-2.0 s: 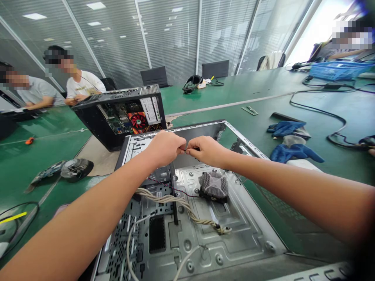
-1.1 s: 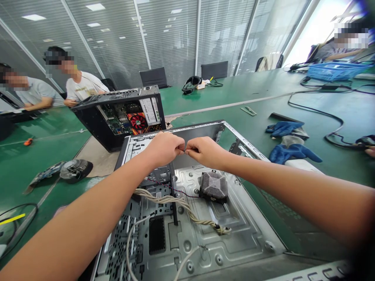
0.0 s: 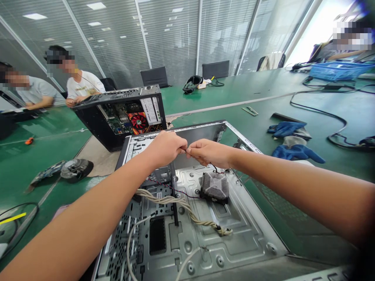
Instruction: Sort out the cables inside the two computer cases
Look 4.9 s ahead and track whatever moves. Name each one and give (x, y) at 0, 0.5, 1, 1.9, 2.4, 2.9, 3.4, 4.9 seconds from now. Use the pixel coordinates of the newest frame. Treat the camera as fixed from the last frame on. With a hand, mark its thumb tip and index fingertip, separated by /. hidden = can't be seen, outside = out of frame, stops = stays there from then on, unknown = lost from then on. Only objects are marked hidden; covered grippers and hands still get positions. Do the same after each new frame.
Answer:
open computer case with bare silver interior: (191, 215) (191, 215) (191, 215) (191, 215) (191, 215) (191, 215) (191, 215) (201, 212)
thin dark wire: (186, 151) (185, 151) (186, 152) (183, 152) (184, 152) (182, 153) (182, 153) (211, 184)
left hand: (182, 150)/(182, 152) (181, 151)/(181, 152) (180, 151)/(181, 154) (179, 152)/(181, 153) (180, 151)/(179, 153) (179, 151)/(179, 153) (179, 153)/(180, 154) (99, 247)/(95, 208)
right hand: (188, 153)/(189, 158) (187, 153)/(192, 156) (189, 153)/(193, 156) (186, 153)/(191, 157) (187, 153)/(189, 157) (185, 153)/(186, 160) (184, 154)/(190, 159) outside

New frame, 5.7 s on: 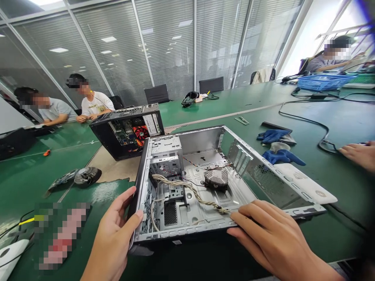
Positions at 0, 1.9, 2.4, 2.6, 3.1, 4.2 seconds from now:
open computer case with bare silver interior: (202, 195) (222, 146) (219, 130) (218, 125) (216, 122) (223, 119)
left hand: (143, 207)/(134, 189) (197, 168)/(194, 159) (203, 140)/(198, 134) (206, 134)/(200, 130) (199, 133)/(192, 121) (107, 146)/(106, 146)
right hand: (233, 225)/(234, 225) (230, 161)/(234, 158) (225, 136)/(228, 134) (226, 130)/(228, 123) (211, 135)/(215, 125) (163, 137)/(164, 134)

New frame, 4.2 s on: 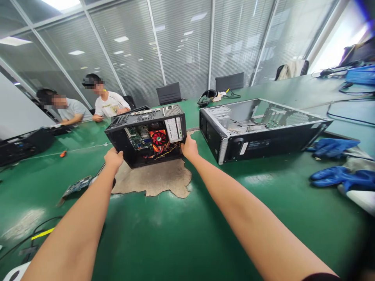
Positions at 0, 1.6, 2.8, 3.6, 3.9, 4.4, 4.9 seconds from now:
black computer case with red fan: (148, 137) (182, 194) (209, 194) (205, 187) (209, 197) stops
multicoloured power cable bundle with black connectors: (161, 152) (161, 152) (161, 152) (161, 152) (161, 152) (192, 208) (189, 208)
left hand: (122, 153)/(120, 153) (121, 239)/(120, 224) (141, 249)/(136, 237) unknown
right hand: (183, 144)/(185, 140) (269, 237)/(265, 231) (297, 242)/(294, 232) (285, 232)/(283, 219) (309, 259)/(354, 257) (215, 243)/(210, 236) (209, 233)/(201, 221)

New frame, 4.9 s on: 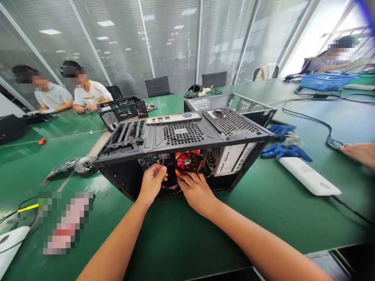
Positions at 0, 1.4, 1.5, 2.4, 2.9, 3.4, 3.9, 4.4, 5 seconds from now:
multicoloured power cable bundle with black connectors: (172, 183) (175, 195) stops
left hand: (166, 167)/(165, 172) (174, 200)/(179, 191) (174, 202)/(179, 193) (179, 205)/(176, 198) (177, 202)/(176, 192) (178, 202)/(177, 194) (178, 201)/(179, 193) (175, 199)/(175, 188) (179, 201)/(179, 189)
right hand: (183, 187)/(178, 181) (182, 194)/(181, 194) (182, 196)/(181, 195) (183, 198)/(180, 194) (183, 196)/(186, 201) (183, 196)/(184, 199) (183, 197)/(181, 195) (182, 193)/(181, 197) (185, 191)/(181, 192)

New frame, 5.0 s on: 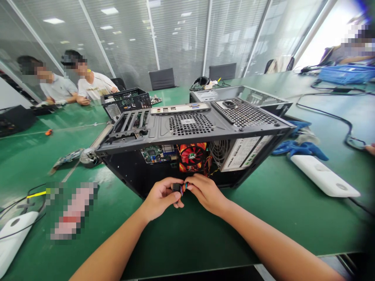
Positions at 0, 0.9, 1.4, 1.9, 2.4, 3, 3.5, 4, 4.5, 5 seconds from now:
left hand: (182, 195)/(183, 183) (183, 198)/(179, 191) (182, 197)/(180, 189) (181, 197)/(180, 188) (181, 199)/(180, 188) (183, 201)/(183, 188) (184, 197)/(181, 188) (184, 203)/(181, 194) (183, 197)/(181, 191) (184, 199)/(181, 197)
right hand: (189, 186)/(184, 186) (189, 188)/(184, 184) (189, 187)/(185, 185) (188, 188)/(186, 187) (188, 188)/(186, 188) (187, 191)/(186, 188) (188, 190)/(188, 192) (189, 191)/(185, 188) (188, 188)/(186, 190) (187, 193)/(185, 190)

